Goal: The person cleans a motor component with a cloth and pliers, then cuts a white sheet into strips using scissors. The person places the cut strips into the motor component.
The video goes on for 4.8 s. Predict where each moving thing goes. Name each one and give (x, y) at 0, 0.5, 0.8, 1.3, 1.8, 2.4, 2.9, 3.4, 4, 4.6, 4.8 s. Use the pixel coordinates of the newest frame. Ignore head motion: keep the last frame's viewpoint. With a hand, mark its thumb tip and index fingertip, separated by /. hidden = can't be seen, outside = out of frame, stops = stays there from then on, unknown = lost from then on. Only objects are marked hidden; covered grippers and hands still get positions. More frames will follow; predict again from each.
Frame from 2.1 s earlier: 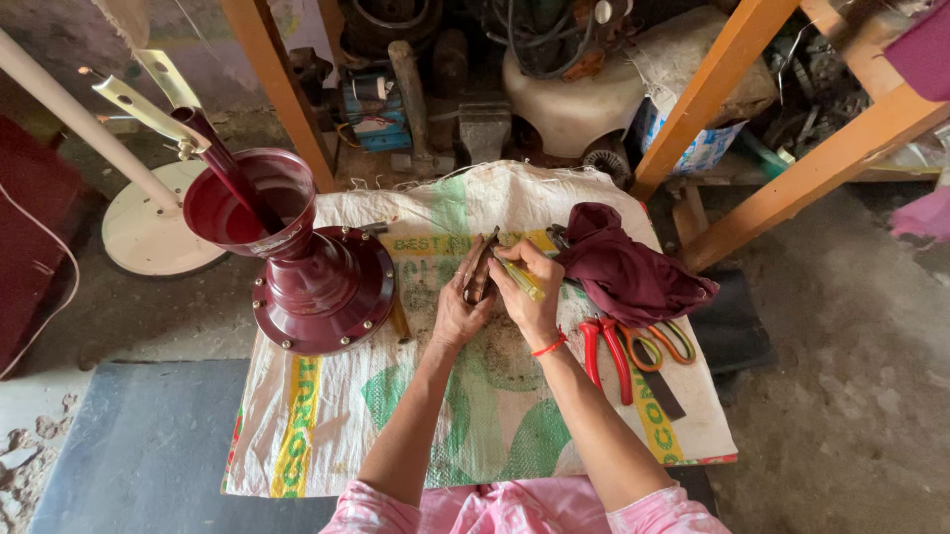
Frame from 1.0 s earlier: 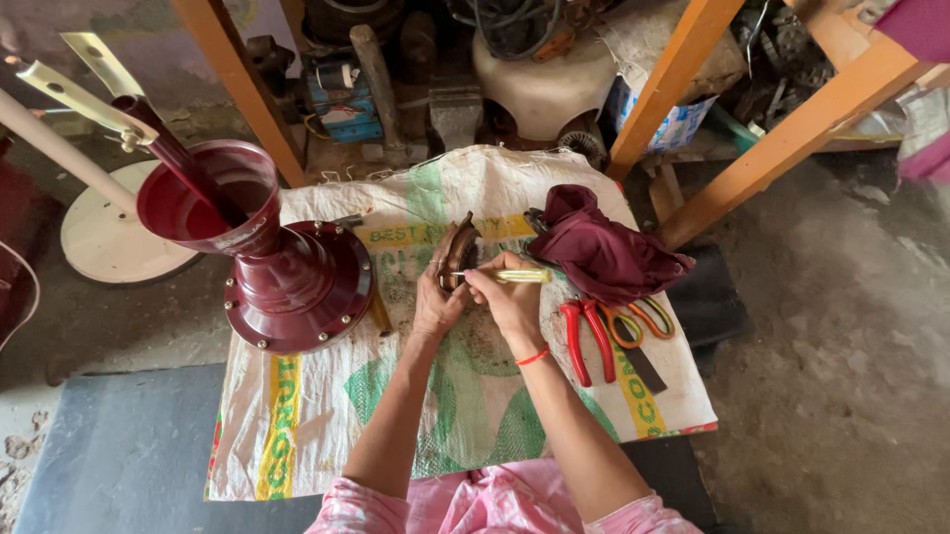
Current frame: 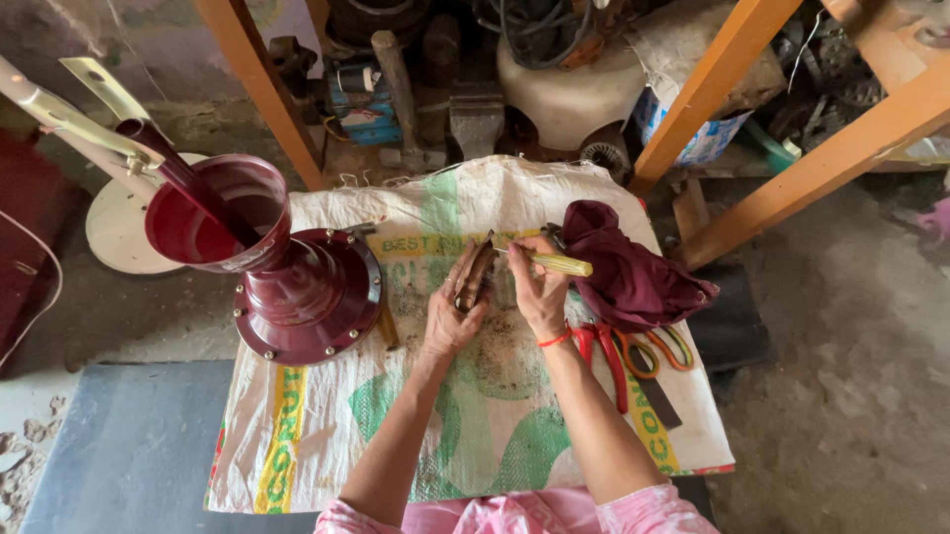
yellow-handled screwdriver: (552, 261) (552, 250) (539, 271) (542, 257) (509, 298) (520, 283) (521, 279) (554, 255) hidden hidden hidden
left hand: (486, 295)/(487, 249) (486, 296)/(485, 247) (484, 297)/(476, 243) (481, 296)/(479, 248) (480, 293)/(471, 245) (477, 298)/(468, 246) (474, 298)/(463, 244) (480, 279)/(466, 257) (416, 259)/(445, 259) (457, 282)/(459, 264) (466, 285)/(461, 266)
right hand: (513, 252)/(512, 255) (512, 241)/(511, 242) (502, 250)/(504, 262) (502, 243)/(505, 253) (479, 277)/(485, 282) (481, 260)/(485, 270) (482, 262)/(486, 273) (516, 258)/(518, 273) (518, 277)/(530, 240) (500, 275)/(495, 247) (501, 270)/(491, 253)

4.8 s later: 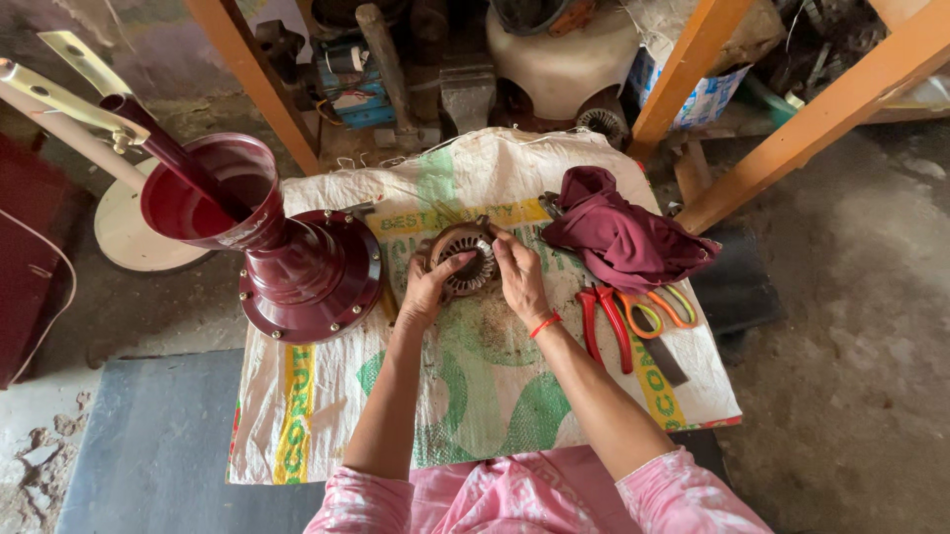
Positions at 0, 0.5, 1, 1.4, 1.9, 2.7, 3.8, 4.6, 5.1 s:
left hand: (465, 258)/(460, 240) (440, 244)/(415, 251) (443, 246)/(420, 253) (442, 243)/(431, 248) (438, 242)/(420, 249) (433, 241)/(441, 250) (436, 242)/(436, 247) (442, 246)/(426, 254) (443, 244)/(425, 255)
right hand: (498, 241)/(489, 225) (490, 242)/(486, 232) (487, 242)/(484, 236) (485, 239)/(484, 236) (497, 231)/(512, 261) (487, 254)/(483, 233) (478, 282)/(482, 232) stops

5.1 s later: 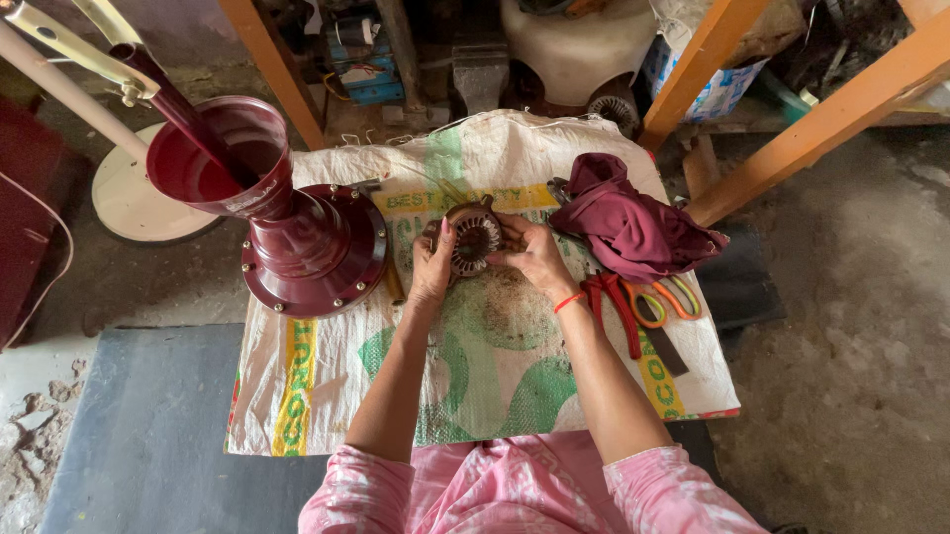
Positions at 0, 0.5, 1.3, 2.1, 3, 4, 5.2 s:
round slotted metal motor stator: (471, 239) (471, 239) (469, 239) (465, 239) (464, 248) (456, 216) (458, 214)
red-handled pliers: (610, 304) (610, 304) (610, 304) (610, 304) (610, 304) (621, 307) (519, 222)
left hand: (450, 225)/(431, 236) (450, 224)/(436, 233) (449, 226)/(429, 234) (442, 223)/(422, 231) (456, 240)/(445, 240) (450, 217)/(426, 216) (451, 219)/(433, 203)
right hand: (490, 260)/(492, 219) (496, 254)/(492, 220) (496, 245)/(494, 221) (533, 225)/(526, 211) (525, 264)/(521, 254) (561, 292)/(577, 270) (732, 293)/(762, 287)

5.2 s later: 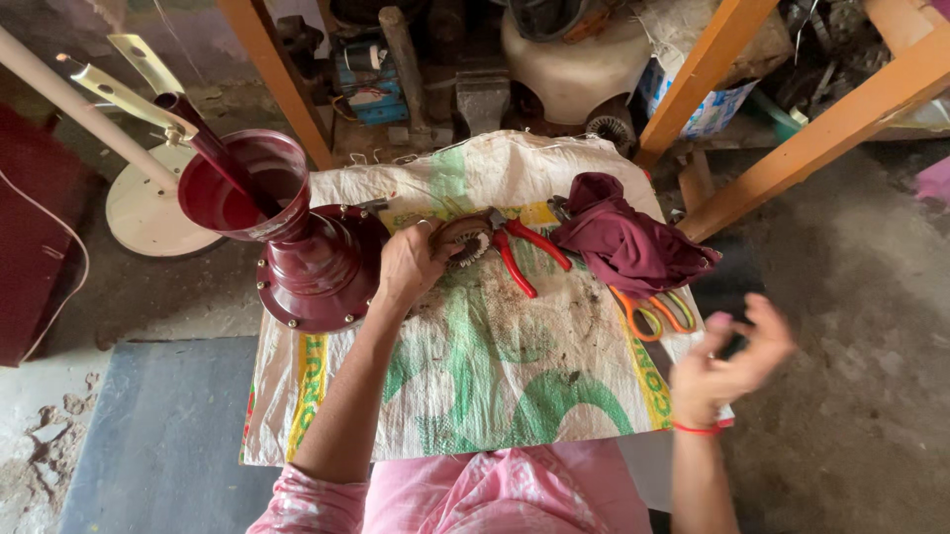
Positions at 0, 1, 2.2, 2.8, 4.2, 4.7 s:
maroon cloth: (628, 239) (628, 239) (628, 239) (628, 239) (472, 124) (443, 213)
white sheet: (650, 469) (663, 450) (519, 318) stops
left hand: (456, 246)/(439, 231) (446, 264)/(436, 232) (444, 250)/(438, 224) (450, 259)/(439, 234) (453, 260)/(437, 237) (457, 253)/(438, 239)
right hand: (721, 321)/(748, 316) (753, 417)/(759, 411) (502, 261)/(508, 237) (501, 264)/(506, 248) (511, 117)/(489, 98) (452, 214)/(426, 197)

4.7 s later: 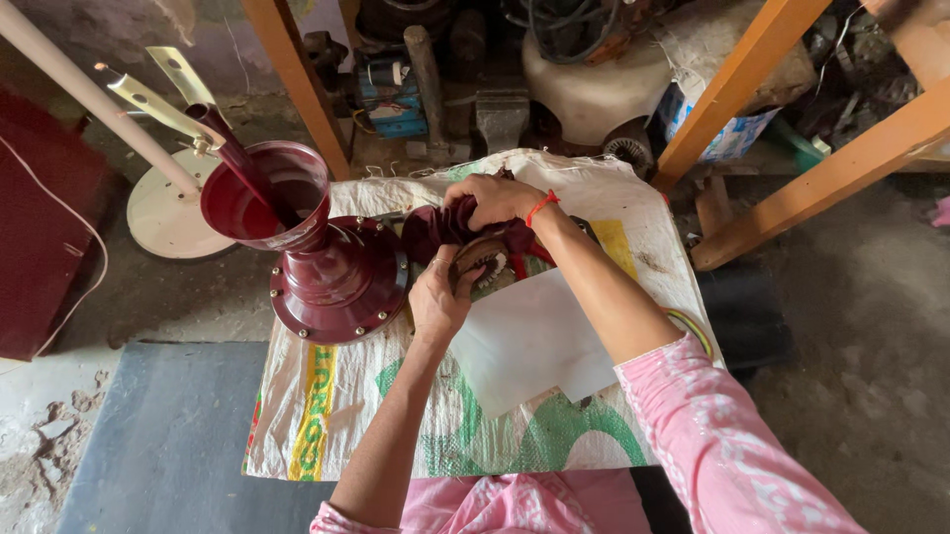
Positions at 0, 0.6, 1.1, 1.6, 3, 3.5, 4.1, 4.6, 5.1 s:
white sheet: (534, 340) (534, 340) (534, 340) (534, 340) (551, 333) stops
left hand: (476, 268)/(458, 253) (477, 274)/(454, 246) (474, 277)/(448, 245) (477, 280)/(446, 237) (458, 324)/(441, 294) (464, 322)/(447, 295) (466, 325)/(454, 300) (467, 323)/(456, 301) (462, 313)/(438, 280)
right hand: (473, 227)/(447, 209) (458, 225)/(459, 224) (520, 203)/(514, 198) (597, 230)/(599, 224) (485, 286)/(491, 277) stops

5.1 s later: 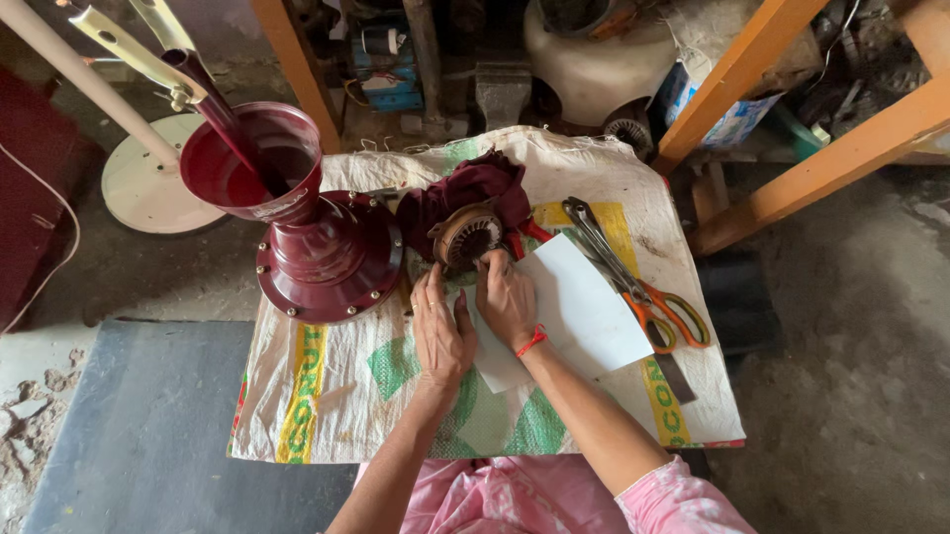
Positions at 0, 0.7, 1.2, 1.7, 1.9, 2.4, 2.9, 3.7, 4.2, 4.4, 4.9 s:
left hand: (457, 297)/(433, 263) (454, 267)/(430, 248) stops

